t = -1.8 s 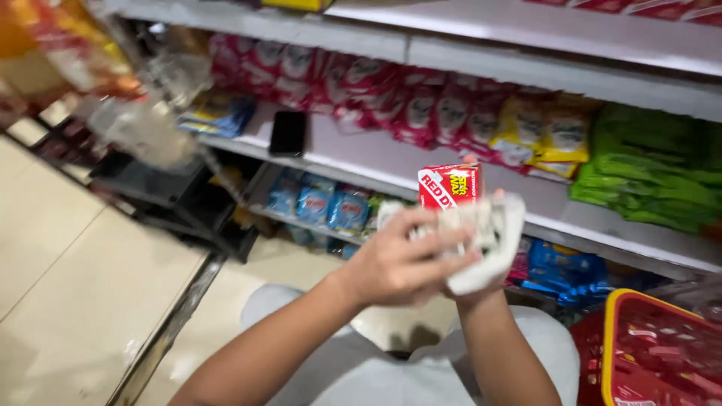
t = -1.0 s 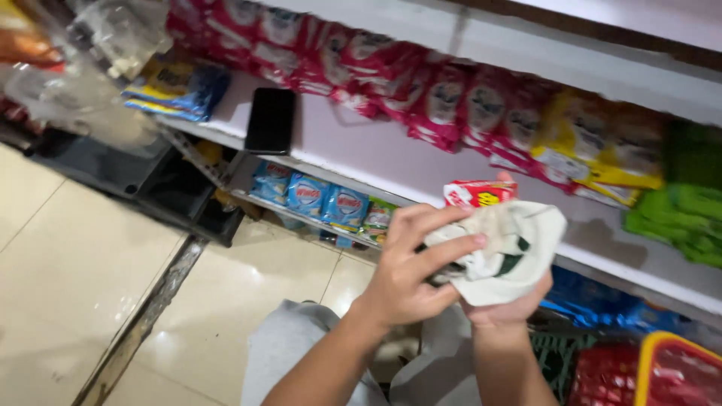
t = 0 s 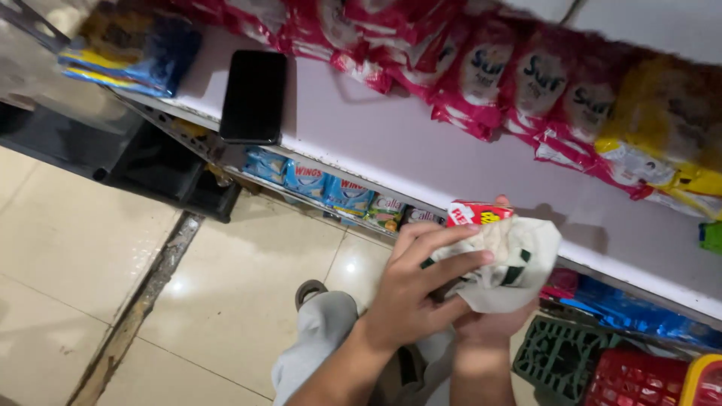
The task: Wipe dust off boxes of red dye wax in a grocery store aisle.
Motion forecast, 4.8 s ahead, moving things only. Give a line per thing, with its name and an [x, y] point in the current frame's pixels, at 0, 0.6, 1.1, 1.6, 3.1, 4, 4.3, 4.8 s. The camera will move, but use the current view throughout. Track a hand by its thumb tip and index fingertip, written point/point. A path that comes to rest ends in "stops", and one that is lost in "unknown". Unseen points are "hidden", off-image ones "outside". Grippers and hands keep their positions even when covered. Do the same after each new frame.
red dye wax box: [481, 221] [455, 240] [443, 294] [454, 291] [506, 286] [445, 269] [459, 255] [455, 266]
white cloth with dark green marks: [502, 263] [479, 274] [467, 365] [496, 404] outside [434, 322] [474, 364] [478, 378]
left hand: [476, 300]/[488, 259] [452, 311]/[459, 266] [447, 388]/[451, 358] outside/[470, 382] outside [403, 358]/[448, 357] [440, 402]/[481, 403] [427, 393]/[476, 400]
right hand: [546, 260]/[508, 206] [520, 292]/[484, 226] [521, 327]/[478, 273] [527, 303]/[481, 267] [574, 351]/[539, 281] [492, 286]/[458, 240] [513, 269]/[469, 259] [490, 287]/[443, 253]

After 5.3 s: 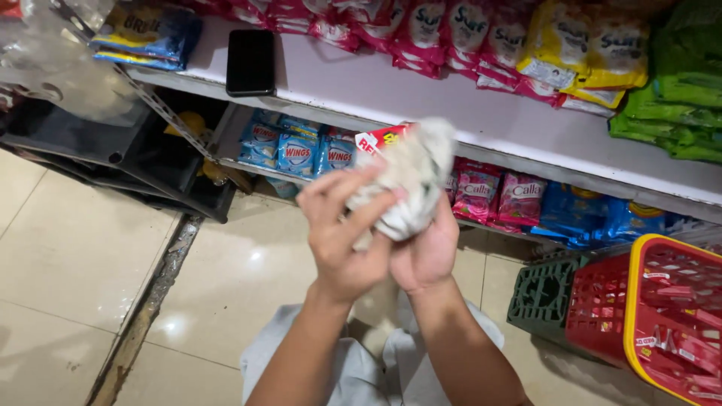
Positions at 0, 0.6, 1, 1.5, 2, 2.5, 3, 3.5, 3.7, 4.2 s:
red dye wax box: [395, 164] [401, 156] [401, 183] [409, 169] [395, 156] [397, 188] [398, 196] [409, 198] [414, 162] [423, 160]
white cloth with dark green marks: [406, 180] [419, 185] [391, 155] [403, 153] [404, 159] [376, 146] [374, 148] [384, 154] [440, 199] [420, 194]
left hand: [375, 218]/[388, 186] [387, 219]/[402, 187] [382, 201]/[397, 175] [392, 199]/[415, 174] [385, 207]/[408, 180] [367, 196]/[380, 161] [365, 198]/[375, 162] [373, 201]/[383, 168] [408, 230]/[432, 204] [383, 234]/[416, 204]
right hand: [439, 183]/[408, 154] [448, 182]/[405, 154] [429, 171]/[392, 145] [444, 159]/[409, 132] [431, 163]/[389, 142] [426, 170]/[390, 142] [425, 174]/[391, 147] [436, 172]/[399, 145] [445, 161]/[382, 157] [461, 198]/[427, 147]

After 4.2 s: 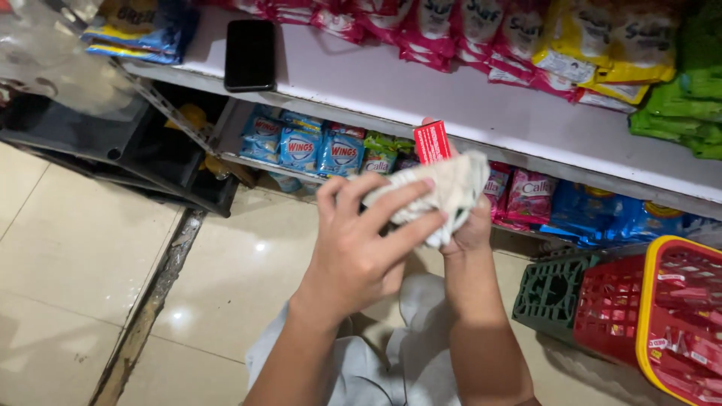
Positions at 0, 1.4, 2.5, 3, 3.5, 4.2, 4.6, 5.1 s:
red dye wax box: [438, 158] [433, 209] [410, 174] [436, 192] [429, 181] [435, 191] [438, 189] [437, 198]
white cloth with dark green marks: [438, 197] [419, 177] [410, 169] [407, 158] [436, 175] [411, 157] [428, 167] [428, 170]
left hand: [397, 239]/[434, 209] [396, 223]/[424, 195] [386, 210]/[408, 181] [382, 203]/[402, 176] [404, 222]/[435, 194] [394, 209]/[410, 180] [408, 220]/[435, 190] [418, 229]/[439, 196]
right hand: [477, 199]/[441, 143] [447, 180]/[422, 147] [453, 162]/[424, 136] [472, 159]/[433, 133] [470, 167]/[430, 126] [473, 164]/[436, 133] [475, 166]/[429, 125] [470, 174]/[424, 135]

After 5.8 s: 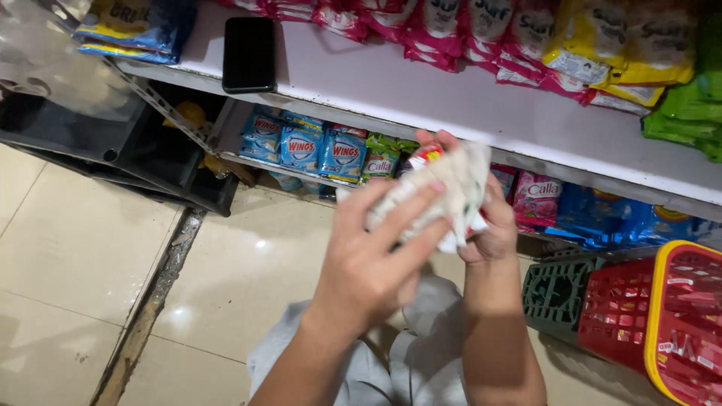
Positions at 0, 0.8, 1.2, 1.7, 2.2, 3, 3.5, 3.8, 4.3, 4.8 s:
red dye wax box: [443, 186] [438, 176] [441, 175] [432, 169] [438, 182] [436, 191] [435, 196] [448, 206] [435, 191] [425, 208]
white cloth with dark green marks: [434, 197] [452, 197] [472, 220] [456, 204] [432, 199] [436, 183] [433, 181] [423, 173] [377, 174] [387, 175]
left hand: [411, 241]/[439, 210] [420, 249]/[450, 223] [438, 261]/[465, 238] [424, 242]/[449, 214] [415, 240]/[433, 208] [422, 231]/[445, 204] [423, 235]/[437, 198] [406, 222]/[415, 189] [372, 216]/[381, 187] [392, 218]/[400, 186]
right hand: [486, 189]/[440, 133] [482, 200]/[442, 128] [469, 178]/[445, 124] [500, 164]/[428, 127] [523, 161]/[458, 119] [536, 161]/[457, 124] [494, 159]/[440, 123] [517, 168]/[448, 120] [490, 215]/[464, 123] [468, 240]/[461, 136]

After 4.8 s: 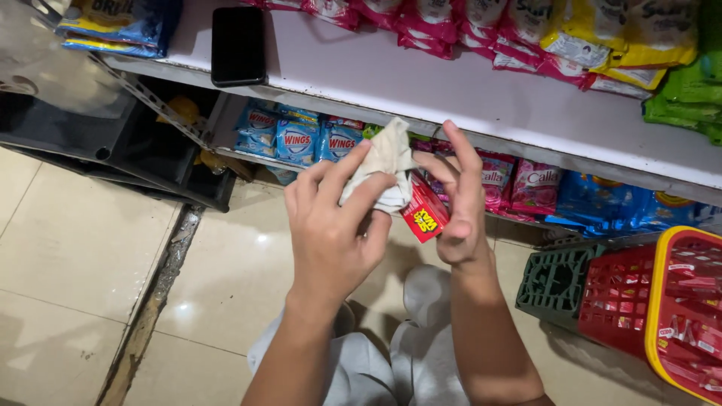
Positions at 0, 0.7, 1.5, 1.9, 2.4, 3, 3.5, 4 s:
red dye wax box: [420, 203] [408, 198] hidden hidden [425, 161] [404, 154] [402, 152] [422, 177]
white cloth with dark green marks: [380, 169] [374, 158] [420, 181] [427, 182] [376, 154] [431, 182] [435, 185] [382, 173]
left hand: [387, 213]/[394, 180] [374, 181]/[361, 156] [403, 210]/[395, 182] [423, 225]/[416, 193] [380, 194]/[354, 168] [423, 221]/[422, 190] [422, 222]/[417, 194] [394, 198]/[359, 197]
right hand: [463, 236]/[457, 126] [415, 181]/[407, 125] [468, 143]/[436, 141] [451, 154]/[449, 154] [464, 151]/[448, 118] [469, 148]/[421, 119] [463, 159]/[414, 134] [447, 152]/[404, 139]

